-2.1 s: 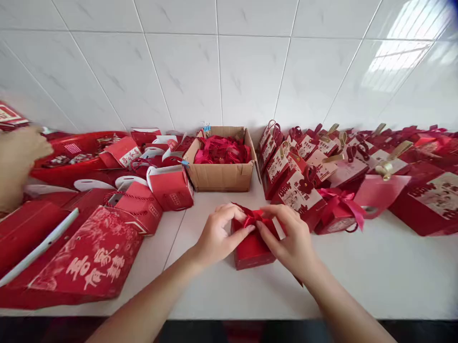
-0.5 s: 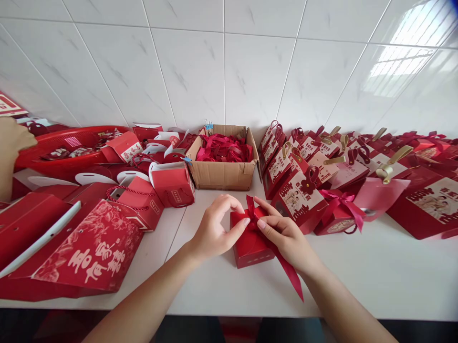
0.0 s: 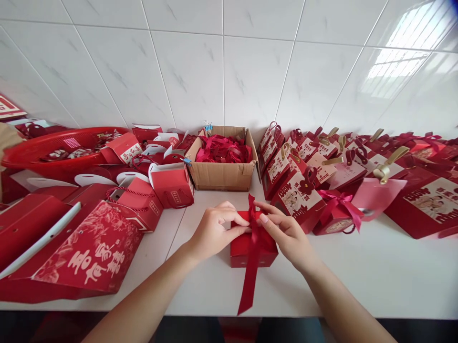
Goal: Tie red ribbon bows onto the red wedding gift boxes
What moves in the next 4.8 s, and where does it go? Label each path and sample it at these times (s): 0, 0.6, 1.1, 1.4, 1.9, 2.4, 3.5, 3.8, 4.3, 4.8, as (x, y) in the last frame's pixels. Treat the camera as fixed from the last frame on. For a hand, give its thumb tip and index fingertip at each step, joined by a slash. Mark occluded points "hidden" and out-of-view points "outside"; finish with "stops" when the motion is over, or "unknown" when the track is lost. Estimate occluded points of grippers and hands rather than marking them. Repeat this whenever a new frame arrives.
red gift box with ribbon bow: (253, 241) (252, 250) (251, 252) (248, 253) (248, 253) (250, 251) (251, 249) (250, 249) (251, 254) (250, 255)
left hand: (249, 227)/(249, 229) (245, 232)/(252, 237) (245, 235)/(253, 241) (248, 237)/(252, 240) (247, 237)/(253, 238) (244, 236)/(244, 238) (240, 230)/(248, 236) (239, 235)/(242, 236) (241, 255)/(242, 248) (250, 234)/(240, 243)
right hand: (259, 216)/(257, 237) (272, 220)/(265, 212) (277, 262)/(280, 252) (257, 284)/(248, 260) (289, 281)/(273, 291) (284, 237)/(272, 231) (269, 239)/(252, 247) (267, 239)/(251, 249) (265, 241)/(250, 255) (265, 240)/(249, 250)

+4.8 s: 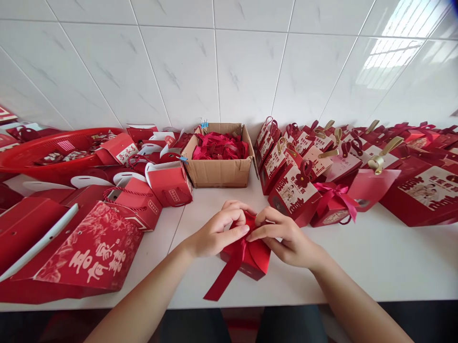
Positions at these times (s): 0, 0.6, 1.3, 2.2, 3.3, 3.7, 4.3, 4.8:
left hand: (248, 228)/(239, 237) (250, 233)/(233, 235) (246, 231)/(231, 233) (251, 235)/(224, 233) (249, 231)/(228, 235) (244, 215)/(235, 238) (252, 232)/(226, 232) (250, 238)/(226, 236)
right hand: (263, 233)/(247, 244) (262, 229)/(261, 224) (269, 232)/(249, 239) (268, 228)/(255, 228) (272, 223)/(267, 220) (273, 223)/(266, 220) (273, 224)/(265, 223) (275, 222)/(270, 220)

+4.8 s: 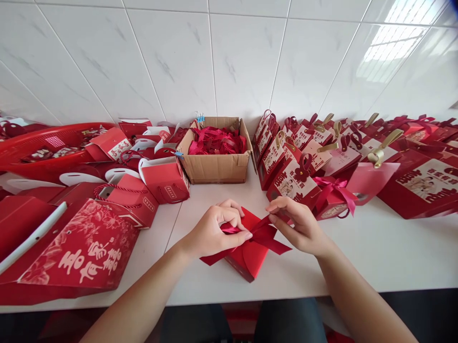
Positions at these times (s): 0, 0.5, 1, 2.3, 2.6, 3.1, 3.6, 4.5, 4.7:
red gift box with ribbon bow: (246, 246) (237, 239) (236, 242) (240, 244) (239, 243) (240, 245) (238, 247) stops
left hand: (248, 235)/(223, 233) (241, 226)/(215, 226) (244, 227)/(226, 229) (246, 233)/(224, 234) (244, 231)/(222, 232) (236, 206)/(240, 223) (238, 212)/(228, 227) (235, 210)/(226, 226) (234, 208)/(226, 224)
right hand: (273, 217)/(268, 215) (268, 214)/(269, 212) (259, 231)/(274, 232) (264, 213)/(282, 225) (263, 211)/(281, 222) (283, 193)/(270, 206) (254, 237)/(252, 227) (241, 236)/(244, 241) (242, 237)/(245, 242)

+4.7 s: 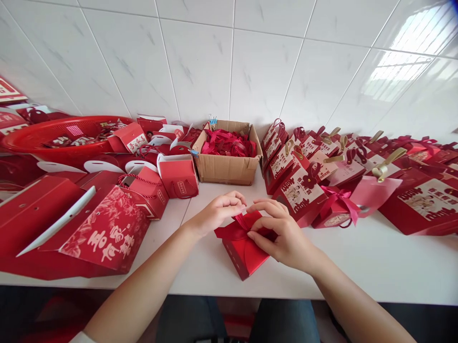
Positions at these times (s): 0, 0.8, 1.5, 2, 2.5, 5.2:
red gift box with ribbon bow: (245, 245) (250, 246) (259, 246) (387, 271) (392, 235) (382, 209)
red gift box with rope handles: (179, 176) (179, 176) (179, 176) (179, 176) (179, 176) (241, 199)
left hand: (247, 206)/(238, 220) (236, 184)/(242, 201) (235, 187)/(234, 198) (239, 190)/(238, 202) (239, 191)/(239, 204) (216, 146)/(217, 147)
right hand: (252, 233)/(255, 238) (291, 262)/(296, 227) (257, 274)/(284, 243) (364, 281)/(410, 273) (372, 242)/(411, 246) (261, 199)/(261, 202)

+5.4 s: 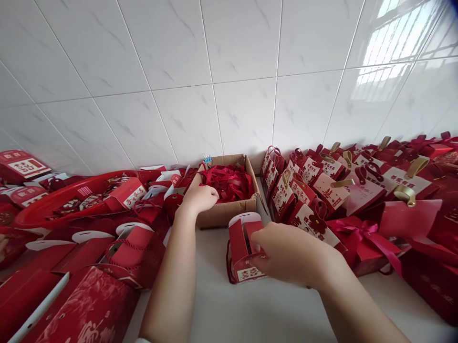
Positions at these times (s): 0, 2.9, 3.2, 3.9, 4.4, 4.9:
long red satin ribbon: hidden hidden hidden (314, 331) (294, 339) (296, 330)
left hand: (215, 199)/(218, 201) (242, 236)/(263, 231) (242, 238)/(254, 236) (244, 240)/(250, 236) (245, 242)/(249, 236) (248, 241)/(250, 236)

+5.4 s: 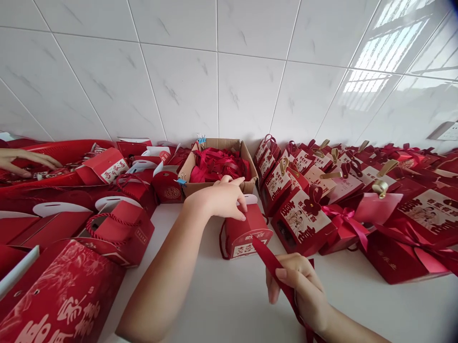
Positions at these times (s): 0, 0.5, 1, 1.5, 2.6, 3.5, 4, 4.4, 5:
long red satin ribbon: (291, 293) (292, 293) (286, 297) (286, 296) (285, 289) (260, 255) (272, 260) (287, 248) (286, 255)
left hand: (244, 220)/(246, 217) (244, 222)/(246, 217) (244, 223)/(246, 217) (242, 221)/(247, 216) (248, 213)/(247, 212) (245, 161)/(241, 170) (264, 170)/(261, 177) (272, 177)/(271, 185) (268, 166)/(271, 171)
right hand: (274, 272)/(267, 309) (278, 272)/(269, 310) (272, 277)/(266, 317) (273, 274)/(267, 312) (269, 252)/(264, 288) (287, 227)/(280, 238) (275, 189)/(273, 184) (281, 189)/(278, 182) (279, 197)/(269, 182)

